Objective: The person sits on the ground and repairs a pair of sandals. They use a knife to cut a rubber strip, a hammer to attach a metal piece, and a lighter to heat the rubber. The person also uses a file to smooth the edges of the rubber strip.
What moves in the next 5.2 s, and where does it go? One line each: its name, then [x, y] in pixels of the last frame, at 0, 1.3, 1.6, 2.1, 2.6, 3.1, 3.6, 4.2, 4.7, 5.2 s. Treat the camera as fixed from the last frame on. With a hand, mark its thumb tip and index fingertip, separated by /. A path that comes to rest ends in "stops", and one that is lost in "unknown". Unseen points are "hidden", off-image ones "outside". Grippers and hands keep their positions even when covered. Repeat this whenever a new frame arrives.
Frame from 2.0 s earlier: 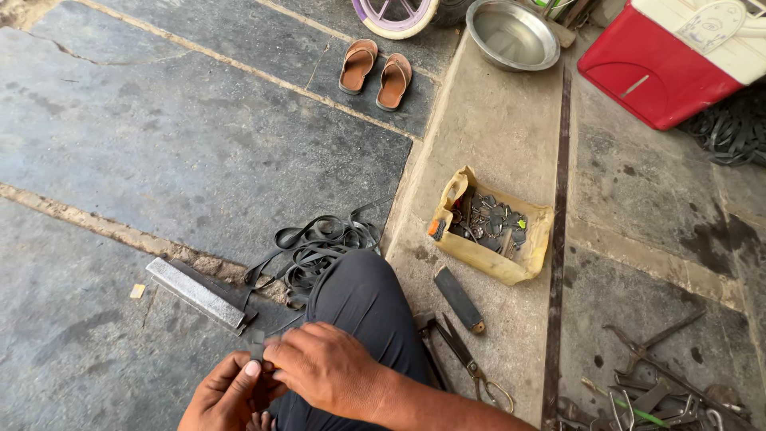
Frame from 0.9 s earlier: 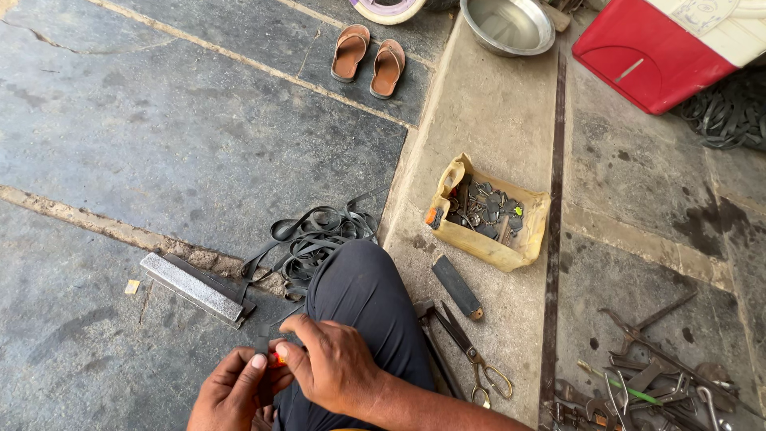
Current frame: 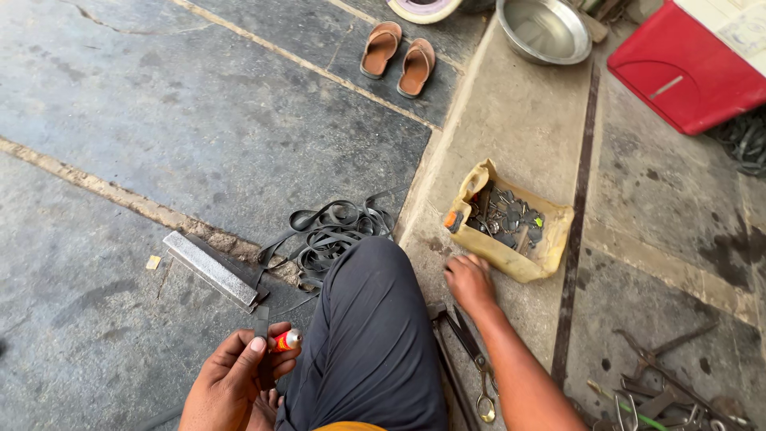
red and yellow glue tube: [283, 342] [300, 284] [282, 296] [283, 298] [281, 300] [283, 294] [288, 290] [307, 311] [285, 347] [268, 340]
small black tube cap: hidden [435, 271] [435, 271] [435, 271] [435, 271] [435, 271] [435, 271] [435, 271] [435, 271] [381, 297]
black rubber strip: [261, 326] [266, 334] [264, 340] [268, 339] [268, 338] [270, 337] [271, 337] [262, 335] [268, 333] [247, 323]
left hand: [257, 338]/[272, 342] [255, 349]/[269, 338] [258, 350]/[271, 335] [260, 350]/[274, 335] [259, 349]/[274, 336] [260, 349]/[273, 333] [262, 350]/[274, 329] [252, 346]/[258, 342] [260, 344]/[269, 337] [241, 338]/[252, 337]
right hand: [446, 270]/[447, 263] [308, 265]/[303, 259] [281, 285]/[285, 273] [279, 286]/[285, 273] [275, 290]/[284, 278] [276, 285]/[287, 269] [281, 276]/[291, 268] [299, 277]/[291, 282] [345, 266]/[338, 256] [430, 257]/[432, 248]

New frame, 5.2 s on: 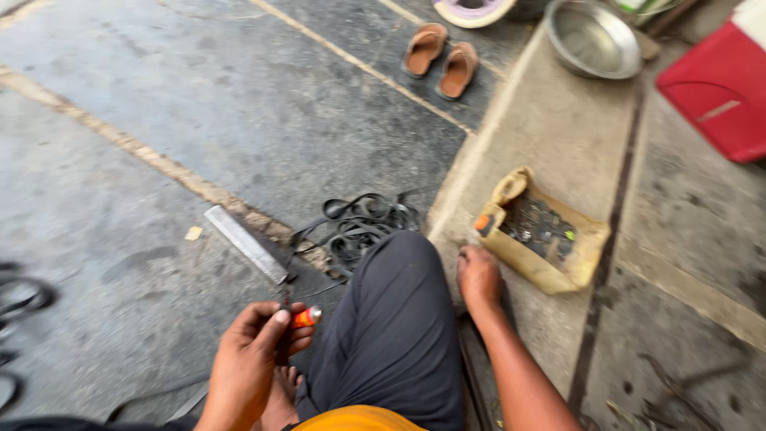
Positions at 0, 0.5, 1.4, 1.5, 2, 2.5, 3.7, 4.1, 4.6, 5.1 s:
red and yellow glue tube: [303, 318] [307, 323] [311, 322] [313, 327] [310, 328] [488, 264] hidden hidden hidden hidden
small black tube cap: [411, 289] [326, 319] [328, 322] [329, 325] [325, 324] hidden hidden hidden hidden hidden
black rubber strip: [285, 299] [294, 305] [297, 305] [301, 308] [297, 312] [148, 250] [253, 260] stops
left hand: [279, 314]/[288, 314] [287, 314]/[297, 312] [291, 316]/[300, 316] [293, 318]/[300, 318] [290, 321]/[297, 317] [142, 274]/[143, 267] [252, 267]/[252, 268] stops
right hand: [460, 256]/[463, 247] [329, 324]/[325, 312] [326, 319]/[326, 307] [326, 315]/[325, 306] [326, 314]/[322, 297] [499, 260]/[518, 251] [288, 264]/[252, 251] [287, 264]/[254, 253] [283, 264]/[252, 254] [287, 260]/[253, 251]

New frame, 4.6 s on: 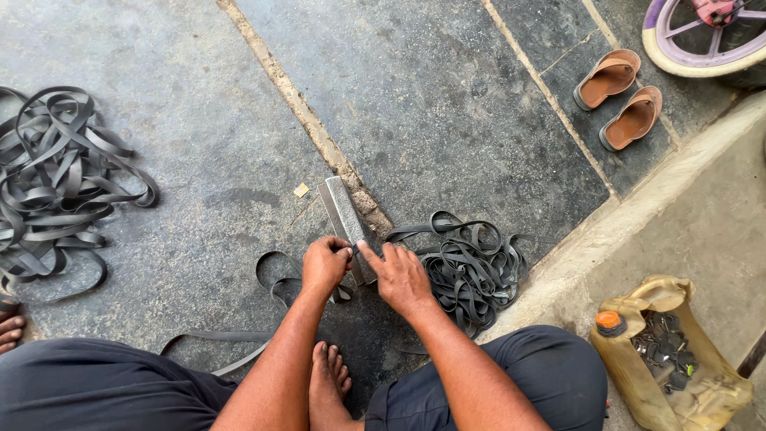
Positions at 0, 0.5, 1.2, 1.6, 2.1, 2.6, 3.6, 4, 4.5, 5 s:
black rubber strip: [354, 248] [354, 247] [351, 250] [352, 247] [351, 248] [352, 248] [352, 245] [350, 237] [334, 215] [338, 249]
left hand: [347, 250]/[347, 251] [346, 250]/[346, 251] [344, 249]/[345, 250] [344, 248]/[345, 250] [345, 247]/[344, 249] [345, 248]/[345, 249] [345, 247]/[345, 246] [340, 241]/[339, 243] [324, 226]/[319, 224] [328, 265]/[331, 257]
right hand: [383, 267]/[359, 243] [388, 262]/[360, 240] [386, 264]/[357, 241] [390, 262]/[359, 239] [387, 264]/[354, 242] [387, 266]/[361, 238] [383, 264]/[365, 237] [381, 273]/[368, 245] [384, 309]/[378, 269] [388, 317]/[368, 273]

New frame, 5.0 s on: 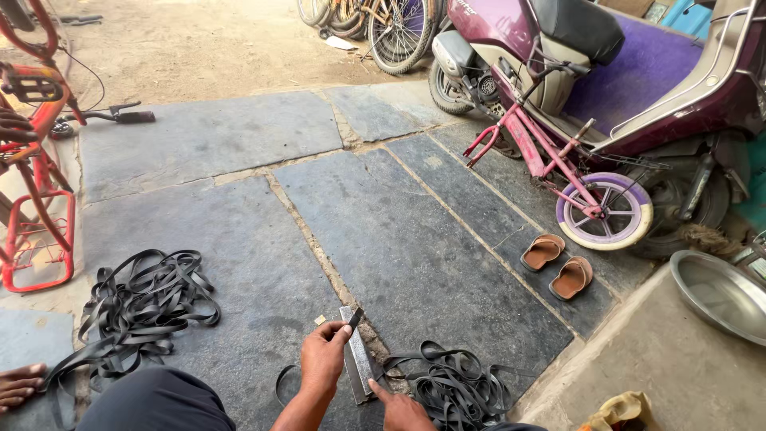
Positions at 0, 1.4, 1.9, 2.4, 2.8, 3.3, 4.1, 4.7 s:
black rubber strip: [354, 320] [347, 319] [341, 316] [344, 317] [349, 320] [345, 314] [367, 335] [368, 339]
left hand: [347, 329]/[349, 328] [343, 327]/[345, 326] [336, 325]/[339, 324] [339, 326]/[342, 324] [345, 329]/[347, 328] [340, 323]/[343, 321] [363, 343]/[364, 338] [363, 343]/[364, 340]
right hand: [392, 424]/[374, 381] [379, 398]/[372, 373] [379, 404]/[374, 380] [377, 406]/[371, 385] [376, 406]/[372, 388] [366, 405]/[362, 389] [341, 401]/[337, 378] [341, 402]/[336, 378]

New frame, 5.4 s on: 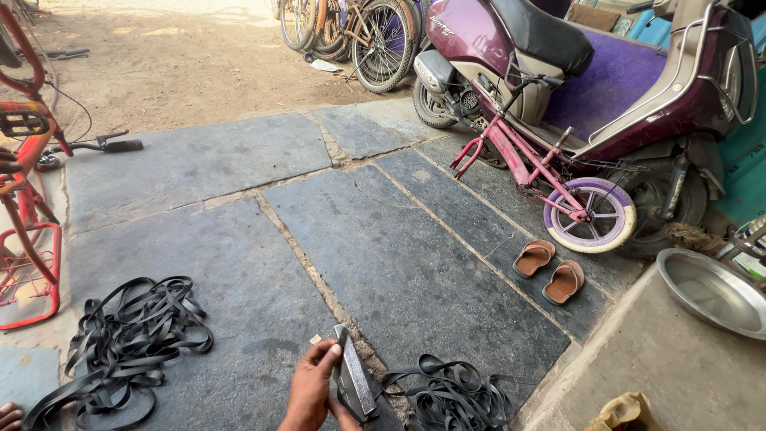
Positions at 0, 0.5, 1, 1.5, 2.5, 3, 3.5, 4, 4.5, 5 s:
black rubber strip: [342, 339] [352, 349] [365, 364] [363, 361] [334, 335] [344, 343] [352, 353] stops
left hand: [339, 348]/[341, 345] [348, 358]/[349, 355] [363, 368]/[363, 365] [359, 364]/[361, 361] [330, 345]/[332, 340] [338, 352]/[342, 349] [349, 357]/[350, 353] [345, 355]/[349, 355] stops
right hand: [336, 430]/[332, 403] outside/[330, 402] outside/[330, 401] [341, 429]/[340, 396] outside/[328, 393] outside/[326, 402] [346, 419]/[352, 407] [335, 423]/outside outside outside

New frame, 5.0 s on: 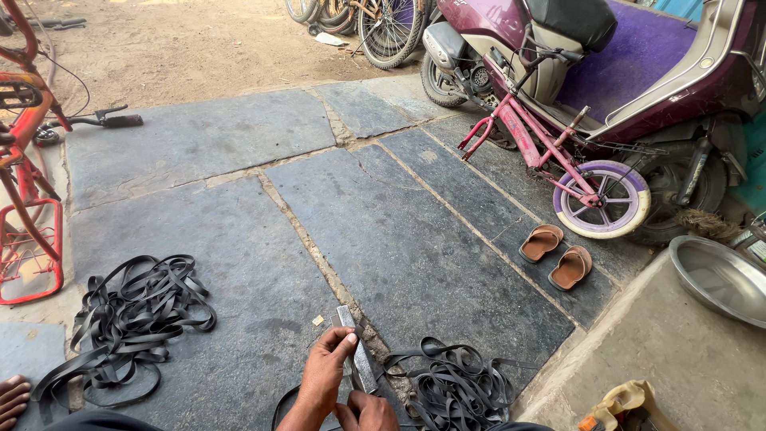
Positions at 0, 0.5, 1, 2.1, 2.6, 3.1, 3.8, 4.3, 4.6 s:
black rubber strip: [357, 333] [354, 334] [366, 345] [357, 327] [343, 315] [358, 330] [352, 326] [348, 333] [347, 338]
left hand: [355, 336]/[357, 336] [351, 337]/[355, 336] [366, 347]/[369, 347] [353, 331]/[355, 329] [338, 323]/[342, 322] [356, 334]/[358, 331] [347, 332]/[350, 330] [344, 338]/[346, 337] [343, 344]/[347, 345]
right hand: [341, 408]/[355, 416] [355, 389]/[349, 379] [345, 408]/[352, 383] [330, 416]/[343, 356] [326, 418]/[333, 374] [348, 400]/[352, 364] [348, 403]/[345, 400] [353, 408]/[351, 398] [350, 398]/[355, 397]

